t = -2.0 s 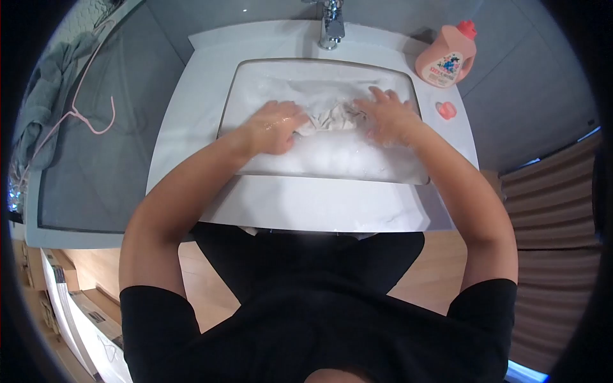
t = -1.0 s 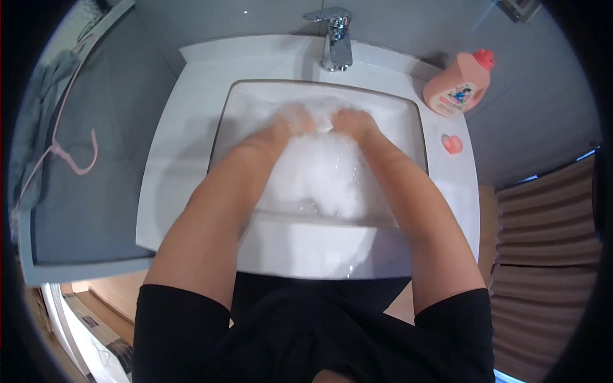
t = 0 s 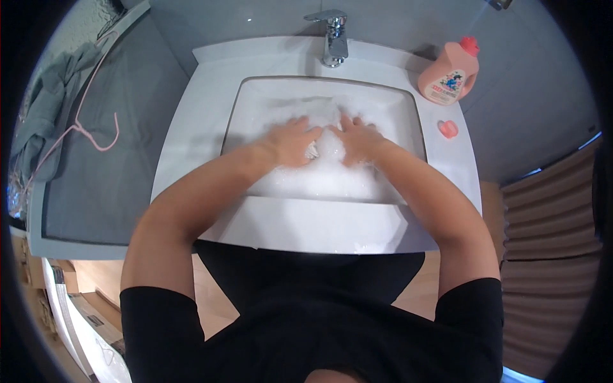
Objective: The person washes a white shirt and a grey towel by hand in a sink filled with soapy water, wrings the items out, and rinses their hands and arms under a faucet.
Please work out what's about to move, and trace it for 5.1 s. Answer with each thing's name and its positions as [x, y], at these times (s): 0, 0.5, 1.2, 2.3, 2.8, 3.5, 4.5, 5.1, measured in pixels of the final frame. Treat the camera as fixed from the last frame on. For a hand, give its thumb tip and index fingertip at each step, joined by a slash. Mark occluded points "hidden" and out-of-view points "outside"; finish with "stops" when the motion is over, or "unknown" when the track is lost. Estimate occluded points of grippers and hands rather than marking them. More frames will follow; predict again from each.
white shirt: [318, 147] [322, 144] [329, 138] [328, 124] [326, 126] [330, 114] hidden [324, 114]
left hand: [308, 161]/[319, 130] [319, 127]/[322, 120] [291, 156]/[297, 123] [315, 140]/[314, 115] [299, 152]/[319, 129] [321, 123]/[321, 113] [300, 138]/[312, 127] [314, 128]/[322, 118]
right hand: [344, 160]/[332, 129] [337, 137]/[338, 128] [365, 149]/[364, 120] [343, 138]/[336, 113] [353, 156]/[330, 136] [328, 120]/[332, 104] [343, 150]/[344, 147] [327, 134]/[325, 121]

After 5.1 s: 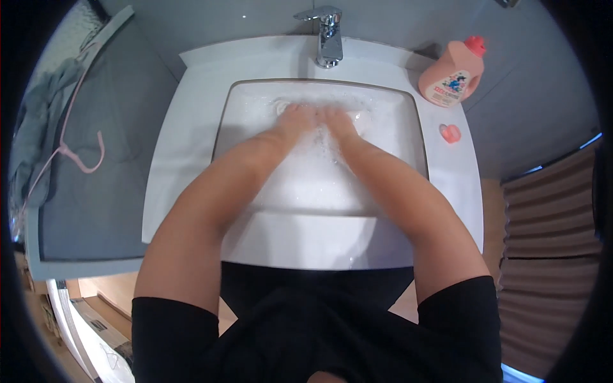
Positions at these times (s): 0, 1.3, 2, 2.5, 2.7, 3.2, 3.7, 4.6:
white shirt: [320, 115] [319, 115] [323, 115] [324, 118] [325, 119] [330, 121] [321, 129] [326, 129]
left hand: [310, 130]/[318, 119] [301, 127]/[300, 117] [297, 147]/[310, 106] [309, 131]/[306, 119] [311, 121]/[314, 109] [296, 138]/[299, 118] [298, 141]/[299, 126] [286, 142]/[294, 121]
right hand: [323, 135]/[321, 123] [332, 126]/[332, 109] [337, 140]/[338, 109] [343, 141]/[347, 129] [339, 129]/[337, 116] [373, 130]/[373, 110] [330, 138]/[337, 121] [360, 138]/[350, 123]

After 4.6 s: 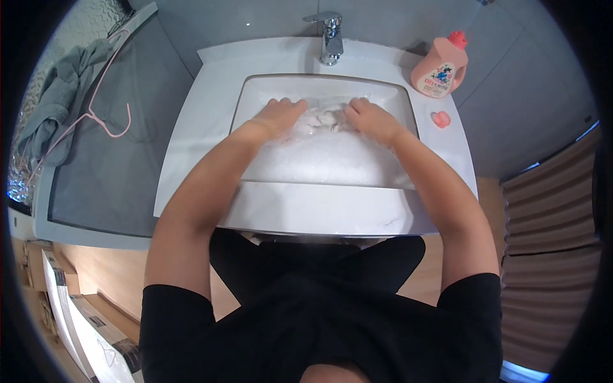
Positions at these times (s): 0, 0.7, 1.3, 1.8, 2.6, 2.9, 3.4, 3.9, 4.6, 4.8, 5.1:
white shirt: [325, 118] [322, 125] [322, 110] [330, 91] [323, 126] [323, 123] [319, 113] [326, 124] [326, 129] [326, 124] [325, 118]
left hand: [289, 131]/[297, 112] [306, 139]/[311, 130] [313, 122]/[310, 119] [320, 86]/[324, 75] [307, 139]/[314, 114] [299, 138]/[311, 117] [311, 122]/[308, 118] [275, 128]/[282, 112] [300, 143]/[301, 136] [319, 125]/[317, 122] [318, 121]/[316, 115]
right hand: [356, 126]/[346, 112] [330, 132]/[323, 118] [329, 119]/[330, 115] [338, 90]/[341, 71] [344, 141]/[334, 112] [341, 149]/[327, 121] [322, 131]/[326, 114] [363, 138]/[360, 108] [342, 146]/[345, 127] [339, 139]/[341, 125] [332, 120]/[339, 114]

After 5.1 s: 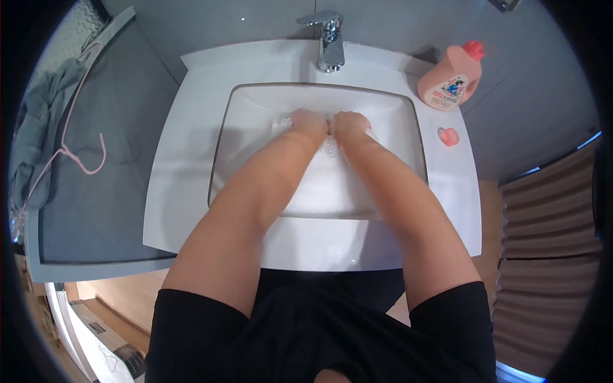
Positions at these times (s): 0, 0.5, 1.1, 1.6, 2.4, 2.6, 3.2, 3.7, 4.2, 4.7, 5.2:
white shirt: [328, 126] [325, 143] [324, 131] [324, 123] [325, 136] [324, 135] [322, 131] [324, 138] [326, 127] [338, 125] [352, 98]
left hand: [319, 130]/[317, 123] [280, 154]/[293, 130] [307, 139]/[305, 137] [286, 131]/[286, 122] [294, 154]/[303, 138] [297, 149]/[300, 142] [278, 132]/[286, 120] [297, 152]/[309, 128] [312, 134]/[309, 130] [327, 117]/[332, 106] [342, 143]/[334, 88]
right hand: [334, 129]/[343, 123] [370, 156]/[362, 128] [341, 148]/[344, 130] [361, 125]/[363, 123] [352, 163]/[349, 146] [347, 163]/[346, 145] [360, 138]/[359, 120] [357, 153]/[344, 131] [341, 132]/[341, 122] [345, 125]/[346, 111] [384, 68]/[355, 53]

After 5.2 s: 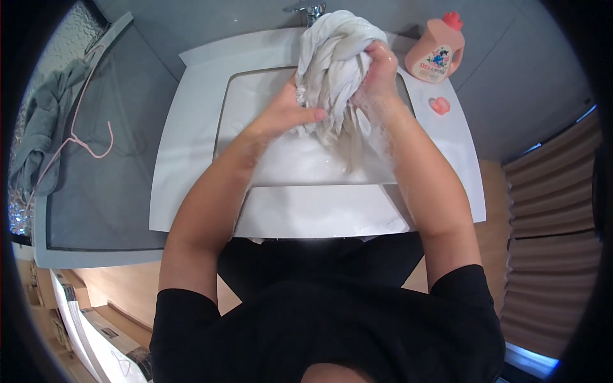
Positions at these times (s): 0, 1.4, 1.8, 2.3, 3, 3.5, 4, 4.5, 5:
white shirt: [335, 72] [316, 104] [287, 95] [320, 70] [311, 81] [303, 89] [299, 88] [288, 85] [291, 89]
left hand: [330, 113]/[319, 67] [292, 105]/[303, 73] [263, 76]/[273, 47] [280, 62]/[312, 63] [272, 61]/[298, 56] [315, 85]/[300, 57] [307, 79]/[288, 66] [277, 63]/[270, 51] [282, 70]/[279, 42]
right hand: [361, 41]/[333, 32] [343, 117]/[327, 92] [284, 129]/[273, 102] [309, 89]/[301, 70] [302, 97]/[299, 79] [289, 131]/[292, 101] [290, 126]/[303, 103] [294, 109]/[307, 81] [304, 119]/[305, 90]

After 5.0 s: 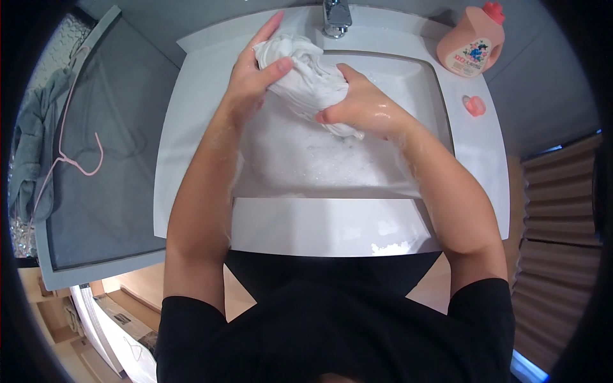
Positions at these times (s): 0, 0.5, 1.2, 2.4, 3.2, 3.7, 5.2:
white shirt: [305, 80] [301, 84] [299, 111] [345, 54] [347, 48] [345, 50] [424, 10]
grey towel: [37, 136] [37, 136] [37, 136] [37, 136] [37, 136] [49, 136] [264, 82]
pink clothes hanger: [62, 158] [62, 158] [62, 158] [62, 158] [62, 158] [62, 158] [279, 140]
left hand: [293, 60]/[288, 24] [288, 57]/[296, 54] [285, 72]/[310, 82] [267, 58]/[268, 57] [76, 36]/[74, 33] unknown
right hand: [321, 117]/[322, 79] [315, 120]/[329, 88] [318, 146]/[317, 112] [354, 96]/[368, 53] [351, 92]/[367, 52] [352, 90]/[366, 52] [414, 36]/[432, 22]

